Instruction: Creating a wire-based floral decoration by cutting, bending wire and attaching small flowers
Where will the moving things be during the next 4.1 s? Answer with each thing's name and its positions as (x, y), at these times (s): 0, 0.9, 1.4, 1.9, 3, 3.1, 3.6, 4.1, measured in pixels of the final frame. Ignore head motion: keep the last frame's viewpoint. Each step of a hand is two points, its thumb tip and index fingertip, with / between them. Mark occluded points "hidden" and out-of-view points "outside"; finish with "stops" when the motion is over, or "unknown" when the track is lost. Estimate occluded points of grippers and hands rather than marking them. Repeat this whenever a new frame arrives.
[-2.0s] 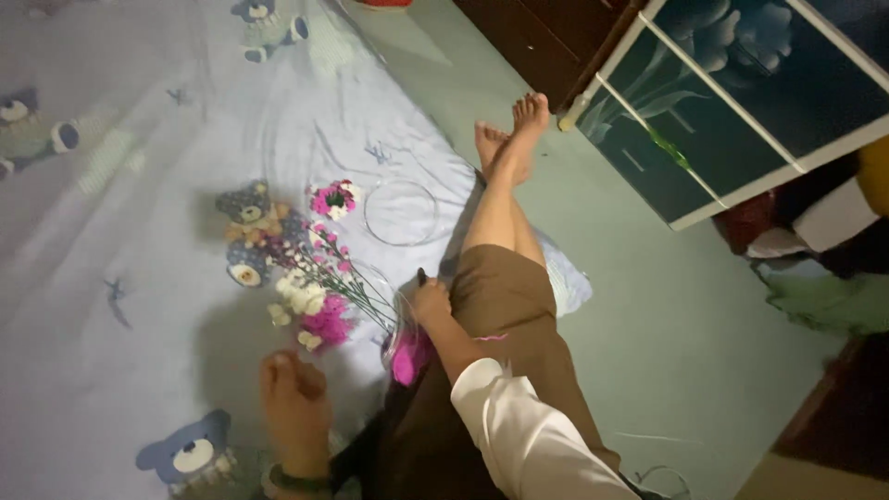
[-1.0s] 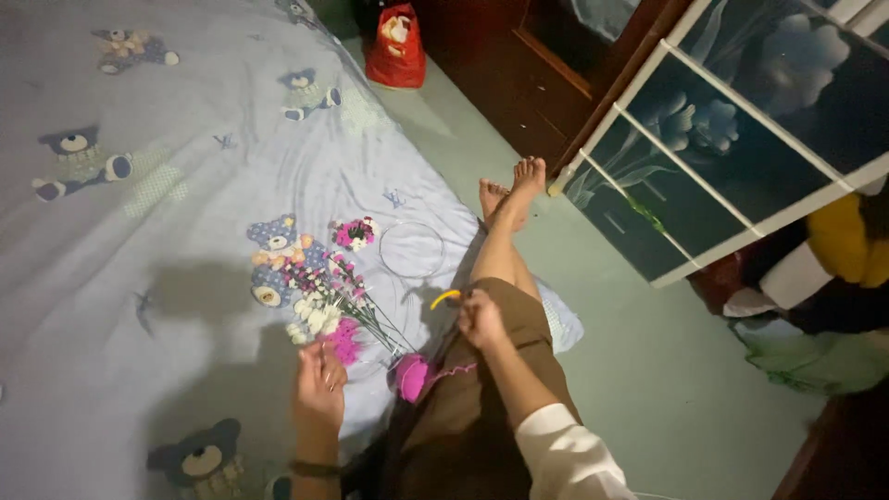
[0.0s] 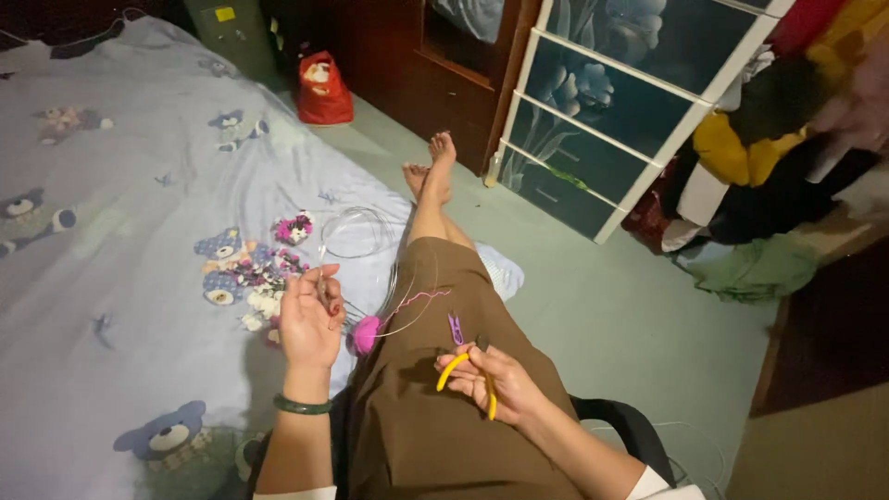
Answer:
yellow-handled wire cutters: (472, 369) (492, 343) hidden hidden hidden hidden hidden hidden
large coil of silver wire: (378, 278) (402, 287) (401, 305) (400, 301) (396, 299) (404, 306) (415, 333) (415, 370)
left hand: (288, 276)/(327, 270) (334, 291)/(350, 285) (342, 297)/(354, 292) (333, 295)/(349, 294) (327, 295)/(343, 295) (344, 297)/(359, 298) (374, 320)/(388, 327) (395, 336)/(404, 346)
right hand: (472, 344)/(456, 351) (465, 351)/(456, 354) (431, 380)/(410, 356) (442, 382)/(425, 364) (428, 382)/(423, 366) (423, 376)/(420, 361) (483, 318)/(472, 301) (482, 301)/(475, 288)

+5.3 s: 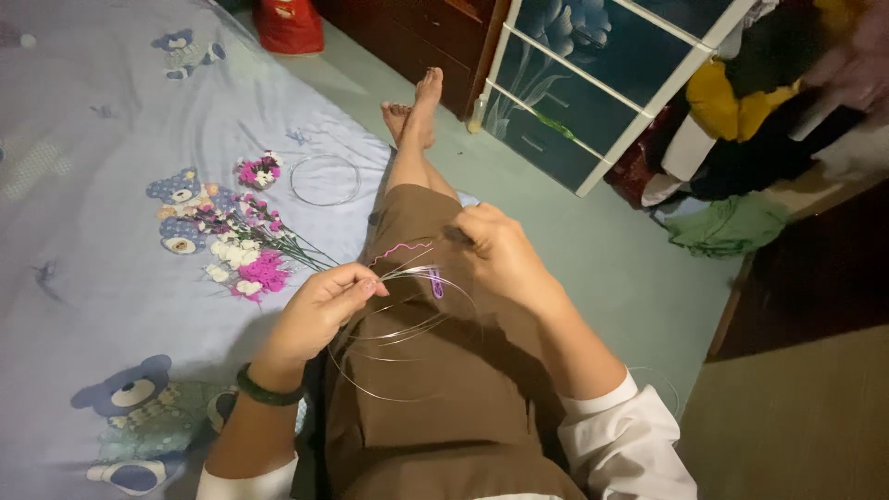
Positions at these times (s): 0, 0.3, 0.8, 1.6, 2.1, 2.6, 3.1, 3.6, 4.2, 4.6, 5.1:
yellow-handled wire cutters: (460, 237) (471, 233) (438, 308) (531, 225) (557, 210) (540, 226) (578, 207) (535, 223) (480, 243) (491, 246) (530, 226)
large coil of silver wire: (401, 326) (411, 320) (385, 236) (392, 260) (388, 257) (325, 222) (385, 271) (398, 326) (409, 298) (417, 296) (408, 286)
left hand: (371, 286)/(382, 296) (364, 281)/(376, 290) (295, 243)/(312, 250) (297, 244)/(312, 254) (282, 246)/(291, 264) (228, 231)/(242, 243) (308, 245)/(323, 250) (386, 293)/(390, 286) (357, 271)/(370, 277) (356, 267)/(367, 276) (345, 262)/(357, 264)
right hand: (455, 250)/(449, 237) (481, 241)/(462, 220) (446, 276)/(427, 280) (515, 223)/(503, 236) (538, 214)/(525, 228) (530, 237)/(518, 238) (559, 210)/(550, 199) (435, 300)/(415, 272) (457, 254)/(453, 244) (465, 260)/(461, 250) (496, 230)/(491, 227)

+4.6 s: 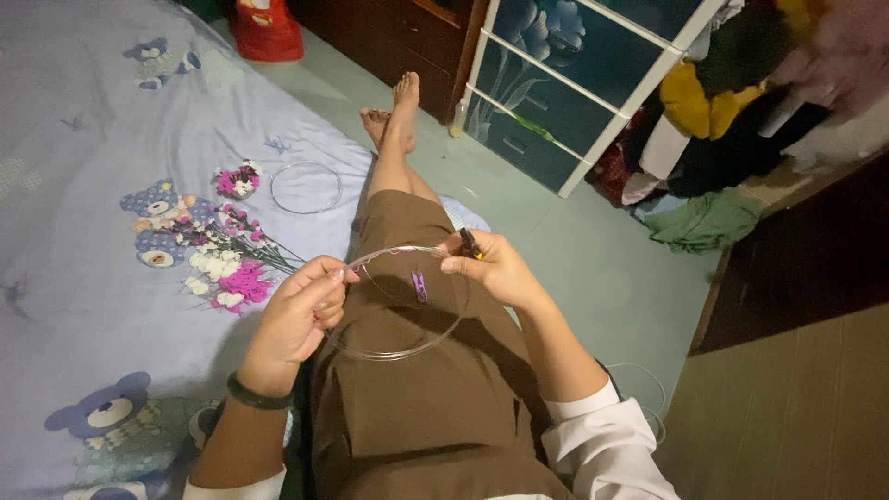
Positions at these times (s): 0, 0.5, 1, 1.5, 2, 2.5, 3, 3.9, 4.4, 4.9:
yellow-handled wire cutters: (471, 249) (508, 228) (472, 240) (453, 242) (439, 252) (444, 255) (424, 258) (425, 269) stops
large coil of silver wire: (399, 301) (390, 292) (395, 293) (397, 297) (394, 297) (389, 303) (389, 307) (392, 317) (392, 315) (398, 321)
left hand: (336, 274)/(348, 283) (325, 270)/(337, 271) (334, 275)/(344, 277) (351, 279)/(362, 280) (363, 285)/(370, 286) (374, 290)/(381, 289) (378, 291)/(384, 291) (373, 288)/(380, 293) (379, 292)/(386, 294) (371, 290)/(378, 291)
right hand: (445, 264)/(442, 254) (475, 233)/(470, 230) (444, 246)/(444, 242) (449, 250)/(438, 233) (439, 261)/(426, 243) (427, 265)/(423, 257) (414, 271)/(417, 254) (413, 297)/(399, 292) (422, 288)/(420, 271) (415, 281)/(415, 269)

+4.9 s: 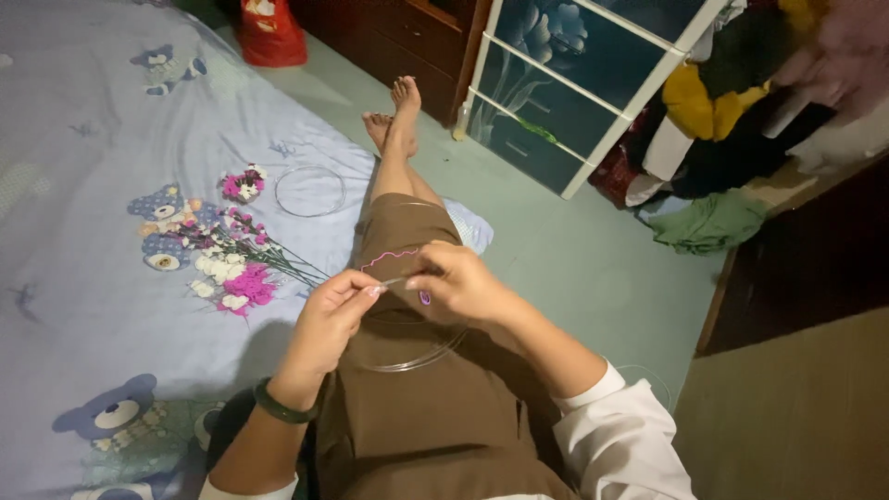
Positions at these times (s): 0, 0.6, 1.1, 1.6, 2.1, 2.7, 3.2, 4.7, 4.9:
yellow-handled wire cutters: (431, 271) (452, 260) (449, 281) (509, 245) (446, 319) stops
large coil of silver wire: (400, 322) (394, 316) (397, 322) (373, 301) (368, 290) (389, 307) (388, 305) (376, 287) (376, 270)
left hand: (373, 291)/(380, 292) (370, 287)/(378, 291) (367, 287)/(374, 291) (330, 278)/(341, 280) (307, 271)/(320, 270) (334, 280)/(345, 283) (343, 283)/(354, 285) (306, 270)/(318, 270) (284, 257)/(297, 256)
right hand: (417, 282)/(416, 270) (425, 267)/(417, 258) (437, 286)/(409, 259) (472, 255)/(465, 244) (437, 308)/(436, 301) (432, 267)/(424, 260) (434, 269)/(414, 240) (464, 264)/(450, 249) (474, 259)/(464, 250)

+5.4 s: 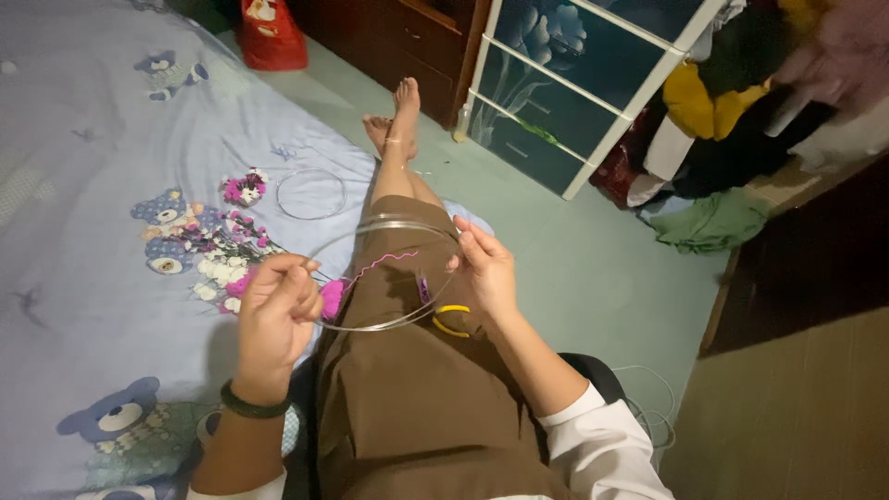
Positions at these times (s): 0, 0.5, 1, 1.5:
large coil of silver wire: (383, 275) (381, 269) (357, 253) (363, 257)
left hand: (293, 270)/(306, 267) (290, 266)/(302, 264) (262, 259)/(273, 255) (273, 262)/(282, 259)
right hand: (466, 234)/(456, 222) (473, 242)/(471, 231) (492, 252)/(491, 233) (466, 261)/(458, 244)

